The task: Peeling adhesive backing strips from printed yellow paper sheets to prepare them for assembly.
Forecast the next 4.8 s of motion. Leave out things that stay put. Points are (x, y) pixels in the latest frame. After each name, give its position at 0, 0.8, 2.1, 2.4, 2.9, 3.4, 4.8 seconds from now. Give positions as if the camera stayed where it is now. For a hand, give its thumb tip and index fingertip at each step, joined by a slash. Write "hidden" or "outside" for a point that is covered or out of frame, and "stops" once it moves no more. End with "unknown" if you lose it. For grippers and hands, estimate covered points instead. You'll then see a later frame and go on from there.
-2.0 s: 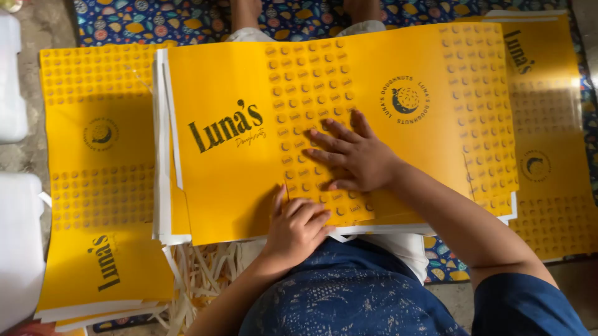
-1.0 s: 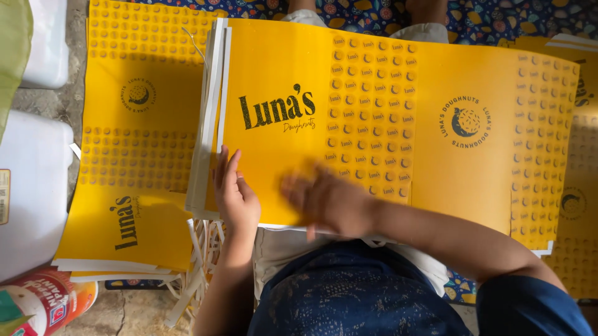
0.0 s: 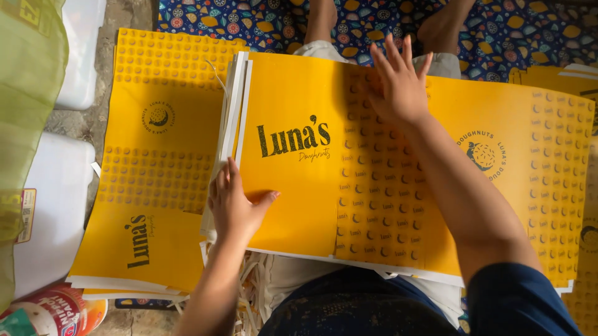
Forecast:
yellow printed Luna's sheet: (417, 168) (423, 171) (422, 175) (420, 171) (454, 176) (456, 184) (404, 159)
left hand: (276, 195)/(229, 160) (242, 150)/(240, 136) (248, 173)/(249, 171) (235, 162)/(242, 160) (217, 164)/(228, 161) (267, 163)/(257, 151) (199, 176)/(186, 160)
right hand: (368, 91)/(372, 46) (367, 148)/(368, 113) (274, 249)/(243, 218) (278, 238)/(252, 204) (498, 191)/(510, 159) (492, 193)/(501, 163) (596, 233)/outside

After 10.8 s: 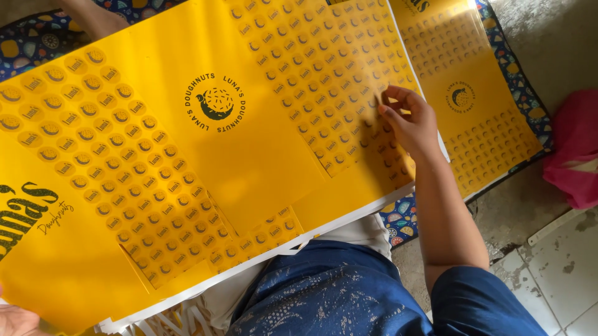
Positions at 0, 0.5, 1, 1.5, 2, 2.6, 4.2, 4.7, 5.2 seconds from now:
yellow printed Luna's sheet: hidden hidden (177, 136) (220, 123) (379, 16) (478, 36) (436, 56) (443, 66) (443, 66)
yellow printed Luna's sheet: (336, 196) (336, 196) (336, 196) (336, 196) (336, 196) (336, 196) (336, 196) (336, 196) (249, 136)
stack of yellow printed sheets: (271, 191) (271, 191) (271, 191) (271, 191) (271, 191) (271, 191) (271, 191) (271, 191) (254, 144)
right hand: (381, 107)/(390, 89) (370, 101)/(382, 77) (388, 107)/(390, 88) (422, 123)/(426, 109) (541, 143)/(563, 133) (515, 151)/(533, 154) (474, 161)/(483, 162) (494, 133)/(506, 134) (385, 55)/(397, 73)

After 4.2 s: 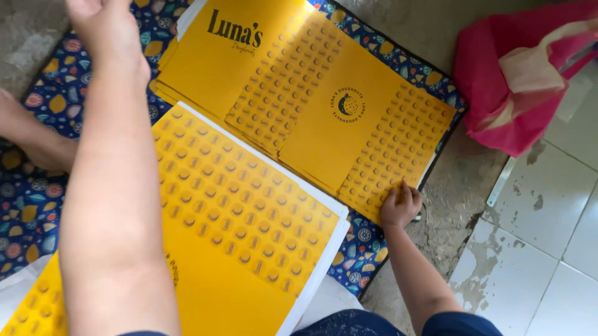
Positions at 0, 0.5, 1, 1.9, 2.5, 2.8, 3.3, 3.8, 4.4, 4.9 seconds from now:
yellow printed Luna's sheet: (308, 89) (321, 95) stops
yellow printed Luna's sheet: (168, 275) (168, 275) (208, 266) (199, 262) (193, 276) (185, 289) (172, 305) (177, 310) (190, 298) (220, 226)
stack of yellow printed sheets: (173, 280) (173, 280) (196, 304) outside stops
right hand: (395, 188)/(404, 183) (390, 181)/(403, 174) (230, 191)/(254, 200) (172, 235)/(153, 226) outside outside outside outside (114, 254)/(148, 218) (99, 260)/(50, 231)

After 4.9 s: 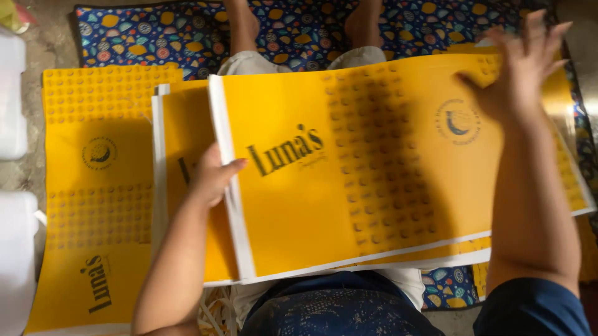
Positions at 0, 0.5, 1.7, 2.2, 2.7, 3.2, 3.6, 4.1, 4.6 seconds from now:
yellow printed Luna's sheet: (411, 154) (412, 155) (400, 160) (392, 166) (374, 195) (361, 177) (345, 165) stops
long white paper strip: (245, 275) (255, 287) (251, 283) (232, 265) (179, 282) (195, 278) (199, 275) (210, 273) (193, 282)
left hand: (244, 162)/(239, 143) (239, 163)/(234, 164) (237, 226)/(235, 201) (237, 246)/(214, 202) (192, 288)/(183, 236) (234, 278)/(230, 262) (235, 277)/(231, 259) (240, 274)/(233, 255) (249, 298)/(240, 272)
right hand: (455, 80)/(486, 40) (234, 152)/(233, 121) (270, 238)/(260, 200) (248, 233)/(238, 189) (248, 241)/(236, 201) (253, 247)/(226, 210) (246, 248)/(219, 215) (240, 259)/(218, 228) (257, 228)/(245, 211)

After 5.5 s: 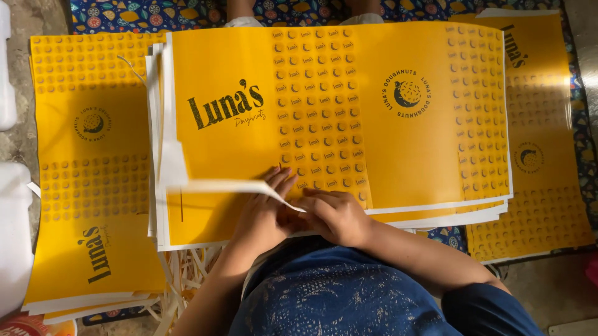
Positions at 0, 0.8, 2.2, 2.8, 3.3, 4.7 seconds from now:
yellow printed Luna's sheet: (357, 114) (353, 107) (311, 114) (304, 119) (287, 122) (285, 120)
long white paper strip: (252, 187) (271, 230) (274, 238) (314, 266) (335, 261) (353, 245)
left hand: (295, 223)/(294, 176) (295, 202)/(292, 197) (233, 213)/(236, 211) (280, 222)/(281, 203) (356, 219)/(366, 189) (349, 218)/(346, 183)
right hand: (300, 215)/(293, 201) (339, 206)/(334, 202) (358, 207)/(356, 185) (393, 210)/(381, 196) (420, 234)/(405, 226) (487, 196)/(484, 191)

